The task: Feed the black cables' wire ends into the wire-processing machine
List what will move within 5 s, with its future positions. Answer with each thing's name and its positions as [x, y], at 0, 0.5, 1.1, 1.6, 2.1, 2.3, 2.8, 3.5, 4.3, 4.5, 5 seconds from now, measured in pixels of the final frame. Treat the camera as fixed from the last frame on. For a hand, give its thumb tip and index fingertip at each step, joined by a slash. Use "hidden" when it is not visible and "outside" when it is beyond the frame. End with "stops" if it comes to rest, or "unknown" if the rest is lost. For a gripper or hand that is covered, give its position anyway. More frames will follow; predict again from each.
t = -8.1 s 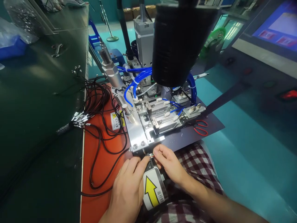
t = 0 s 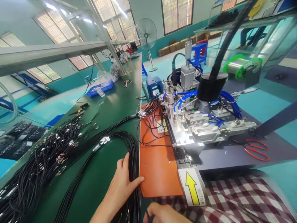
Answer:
black cable: [148, 214] [161, 178] [157, 167] [158, 165] [156, 165] [155, 166] [156, 166] [153, 163] [152, 159] stops
looped bundle of black cables: [131, 146] [123, 146] [127, 140] stops
left hand: [136, 169]/[129, 152] [120, 186]/[125, 170] [190, 177]/[195, 177] [194, 171]/[200, 174] [190, 163]/[198, 163] [188, 164]/[189, 155] [192, 165]/[192, 166] [188, 159]/[188, 169] [183, 159]/[184, 167] [184, 159]/[185, 166] [186, 158]/[185, 168]
right hand: outside [187, 205]/[172, 194] [200, 161]/[199, 167] [196, 159]/[198, 165] [200, 156]/[198, 159] [195, 160]/[194, 160] [191, 161]/[195, 168] [191, 158]/[194, 166] [187, 164]/[187, 171] [186, 164]/[188, 171] [187, 159]/[193, 172]

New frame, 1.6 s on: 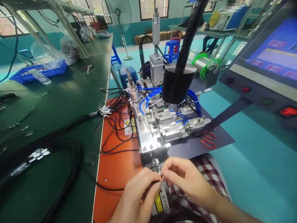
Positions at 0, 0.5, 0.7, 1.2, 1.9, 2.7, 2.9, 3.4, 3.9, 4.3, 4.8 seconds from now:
black cable: [114, 190] [111, 190] [111, 191] [111, 193] [107, 189] [104, 185] [104, 186] [104, 188] [106, 188] [106, 189] [109, 190]
left hand: [158, 183]/[164, 186] [155, 176]/[163, 172] [153, 177]/[155, 162] [156, 179]/[157, 179] [153, 172]/[152, 183] [146, 174]/[147, 183] [148, 172]/[149, 180] [150, 172]/[149, 183] [152, 175]/[150, 181] [153, 175]/[152, 179] [158, 179]/[156, 187]
right hand: [160, 170]/[163, 176] [165, 165]/[163, 167] [160, 170]/[159, 170] [156, 174]/[160, 179] [156, 170]/[159, 177] [149, 182]/[151, 186] [150, 178]/[153, 185] [149, 178]/[157, 189] [147, 176]/[154, 188] [156, 179]/[157, 182] [158, 175]/[160, 184]

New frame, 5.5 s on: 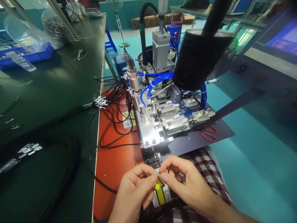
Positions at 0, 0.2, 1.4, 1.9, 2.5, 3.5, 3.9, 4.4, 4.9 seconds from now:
black cable: [107, 187] [107, 187] [108, 187] [109, 190] [109, 189] [107, 192] [108, 194] stops
left hand: [158, 173]/[156, 179] [158, 173]/[156, 179] [156, 168]/[153, 176] [160, 170]/[156, 178] [161, 173]/[158, 181] [160, 173]/[157, 181] [162, 173]/[157, 179] [160, 171]/[155, 179] [157, 168]/[154, 163]
right hand: [161, 172]/[161, 176] [160, 172]/[161, 176] [163, 175]/[162, 181] [164, 175]/[163, 181] [164, 166]/[162, 173] [162, 171]/[161, 175] [162, 170]/[164, 177] [160, 174]/[159, 173] [161, 161]/[165, 169]

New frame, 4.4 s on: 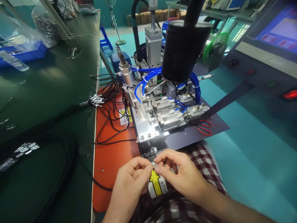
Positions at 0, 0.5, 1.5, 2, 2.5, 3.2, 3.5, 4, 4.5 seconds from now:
black cable: [104, 187] [105, 188] [108, 176] stops
left hand: [155, 164]/[151, 172] [152, 162]/[150, 157] [146, 160]/[154, 150] stops
right hand: [155, 166]/[154, 166] [156, 155]/[161, 162] [156, 146]/[160, 152] [157, 146]/[161, 152] [158, 146]/[161, 153] [161, 147]/[160, 152] [159, 146]/[160, 150] stops

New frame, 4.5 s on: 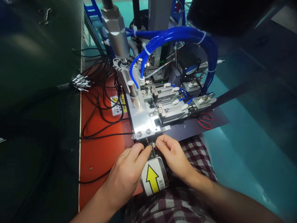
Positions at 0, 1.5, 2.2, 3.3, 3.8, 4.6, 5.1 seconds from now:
left hand: [143, 157]/[153, 147] [136, 160]/[148, 149] [138, 159]/[149, 146] [138, 160]/[150, 148] [139, 160]/[149, 148] [141, 164]/[149, 149] [132, 167]/[149, 147]

